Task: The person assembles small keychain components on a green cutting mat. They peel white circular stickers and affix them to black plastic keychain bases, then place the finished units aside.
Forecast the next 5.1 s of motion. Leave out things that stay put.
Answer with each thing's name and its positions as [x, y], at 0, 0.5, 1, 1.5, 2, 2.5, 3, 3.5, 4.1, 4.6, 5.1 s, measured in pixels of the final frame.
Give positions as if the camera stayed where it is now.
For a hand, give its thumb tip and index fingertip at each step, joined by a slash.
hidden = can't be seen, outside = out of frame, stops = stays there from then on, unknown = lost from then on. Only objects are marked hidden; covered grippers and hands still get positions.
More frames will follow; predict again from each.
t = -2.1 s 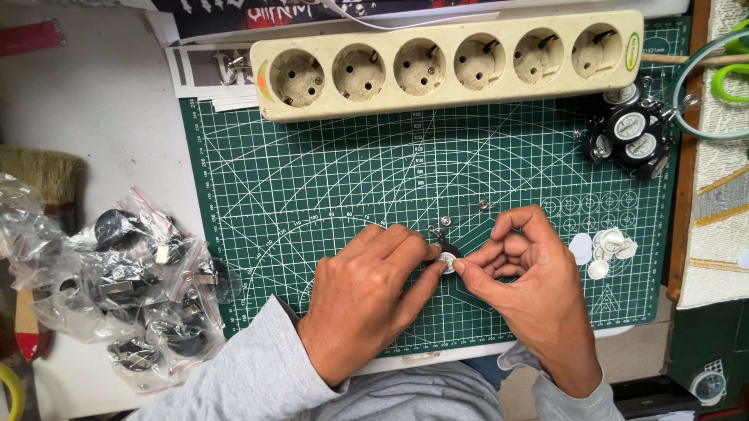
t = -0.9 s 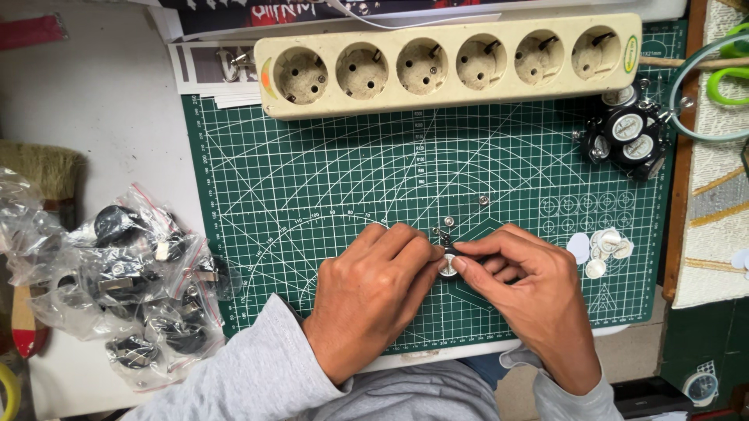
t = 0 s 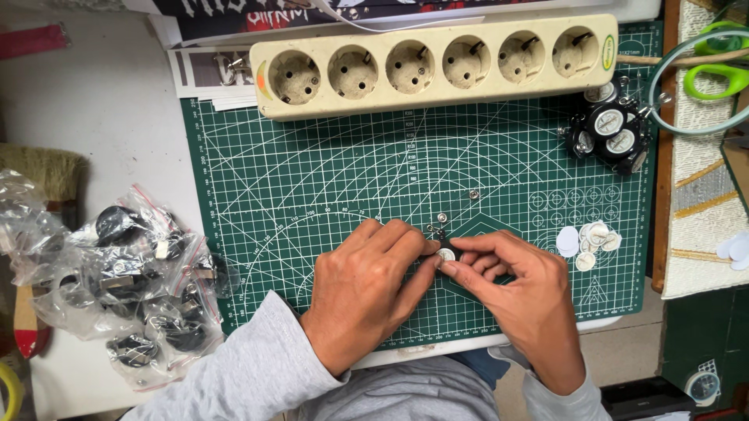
black badge reel with white sticker: [445, 255] [444, 256] [447, 261] [454, 278] [463, 289] [456, 267] [459, 257] [458, 253] [444, 255] [446, 243] [458, 245]
left hand: [432, 262]/[425, 253] [432, 261]/[423, 253] [438, 256]/[426, 252] [443, 277]/[431, 260] [445, 281]/[438, 252] [441, 257]/[441, 235] [440, 252]/[449, 220] [445, 254]/[448, 218] [442, 252]/[433, 223] [431, 233]/[437, 210] [438, 243]/[448, 207]
right hand: [449, 264]/[454, 238] [455, 251]/[453, 242] [450, 247]/[456, 239] [460, 263]/[458, 244] [453, 276]/[464, 251] [466, 251]/[458, 218] [472, 237]/[464, 207] [463, 243]/[463, 208] [456, 235]/[456, 206] [460, 229]/[462, 192] [471, 227]/[464, 199]

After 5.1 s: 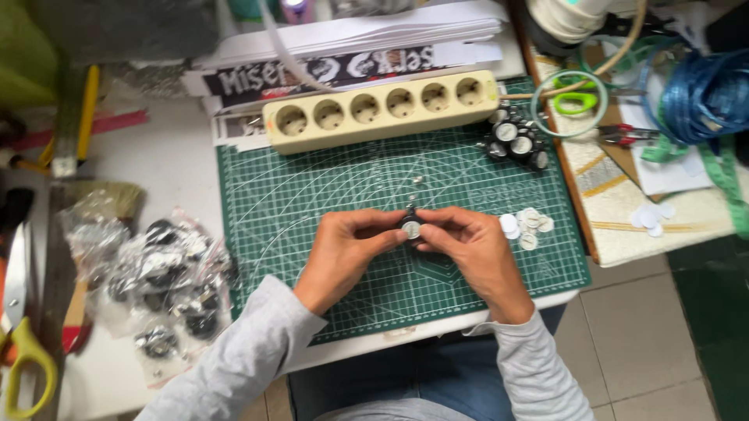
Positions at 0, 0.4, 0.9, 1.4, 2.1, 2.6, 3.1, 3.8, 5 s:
black badge reel with white sticker: [411, 228] [412, 219] [527, 178] [524, 143] [526, 166] stops
plain black badge reel: [225, 270] [225, 270] [225, 270] [225, 270] hidden hidden hidden [269, 268] [426, 250]
small clear plastic bag: [224, 268] [224, 268] [224, 268] [224, 268] hidden hidden hidden [268, 258] hidden
left hand: [400, 236]/[404, 215] [400, 228]/[404, 211] [400, 215]/[404, 205] [406, 220]/[408, 211] [393, 237]/[398, 221] [259, 298]/[238, 272] [225, 265]/[209, 253] [221, 258]/[245, 250] [355, 279]/[348, 258]
right hand: [426, 231]/[417, 214] [425, 233]/[420, 207] [520, 198]/[527, 164] [521, 159]/[538, 129] [483, 243]/[486, 226] [427, 245]/[420, 230] [427, 250]/[422, 233] [394, 271]/[389, 247] [418, 270]/[409, 244]

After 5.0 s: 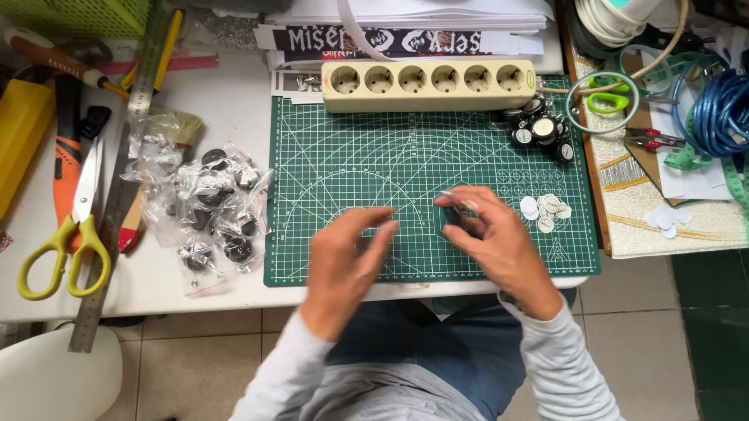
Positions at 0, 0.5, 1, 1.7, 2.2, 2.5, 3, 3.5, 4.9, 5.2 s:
plain black badge reel: [454, 210] [435, 207] [427, 204] [429, 204] [430, 204] [431, 207] [432, 208] [431, 210] [435, 203] [437, 202]
left hand: [385, 222]/[381, 203] [416, 209]/[423, 179] [419, 216]/[421, 186] [412, 207]/[413, 186] [420, 216]/[416, 191] [420, 218]/[419, 190] [420, 220]/[420, 192] [420, 220]/[419, 192] [425, 216]/[422, 189] [425, 214]/[421, 191]
right hand: [444, 226]/[439, 201] [426, 225]/[438, 187] [430, 223]/[429, 187] [432, 223]/[438, 193] [434, 225]/[440, 192] [434, 226]/[440, 194] [433, 229]/[440, 196] [432, 231]/[441, 196] [436, 223]/[444, 189] [490, 211]/[498, 189]

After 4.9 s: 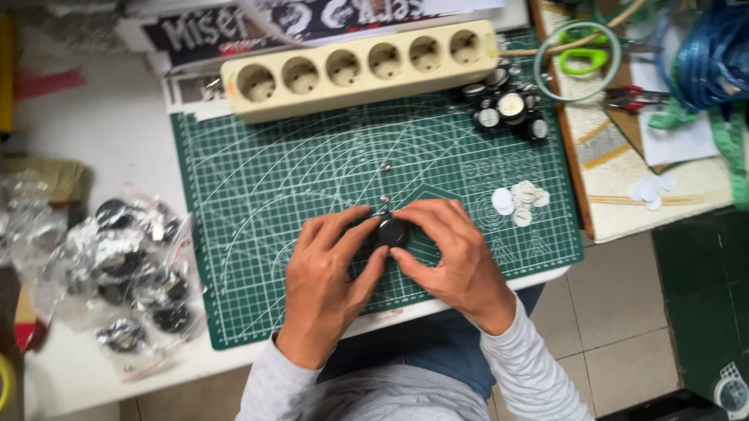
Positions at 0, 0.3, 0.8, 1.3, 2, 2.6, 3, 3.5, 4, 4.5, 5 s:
white round sticker: hidden hidden hidden [544, 199] [538, 192] [540, 196] [542, 197] [522, 151] [522, 151] [524, 156] [528, 161]
right hand: [397, 253]/[400, 213] [456, 230]/[462, 202] [548, 203]/[547, 184] [537, 205]/[540, 184] [546, 202]/[548, 188] [549, 196]/[551, 184] [550, 198]/[553, 193] [548, 202]/[546, 195] [530, 166]/[531, 142] [525, 164]/[533, 148] [526, 167]/[540, 154]

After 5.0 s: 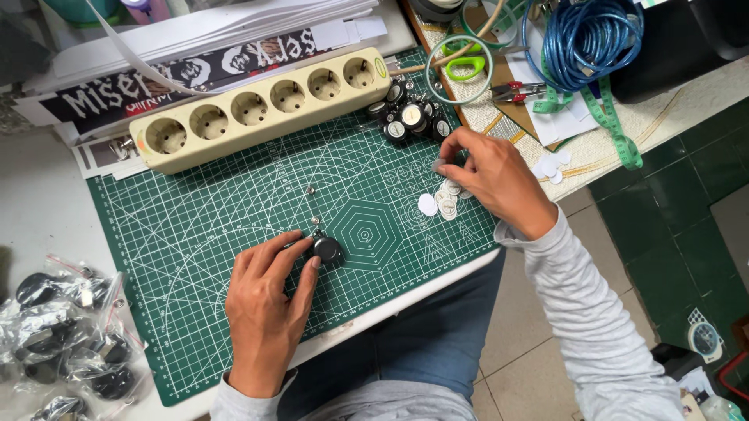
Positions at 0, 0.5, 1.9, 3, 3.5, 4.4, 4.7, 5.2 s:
white round sticker: [439, 165] [466, 196] [368, 309] [384, 331] [386, 341] [388, 344] stops
left hand: [316, 261]/[306, 241] [314, 261]/[303, 242] [358, 317]/[362, 305] [386, 357]/[377, 334] [389, 370]/[385, 350] [389, 370]/[383, 349] [389, 370]/[384, 350] [386, 373]/[385, 359]
right hand: [438, 170]/[447, 157] [466, 209]/[470, 202] [401, 303]/[392, 291] [398, 327]/[385, 320] [402, 342]/[390, 335] [404, 344]/[390, 336] [404, 346]/[392, 338] [406, 353]/[392, 342]

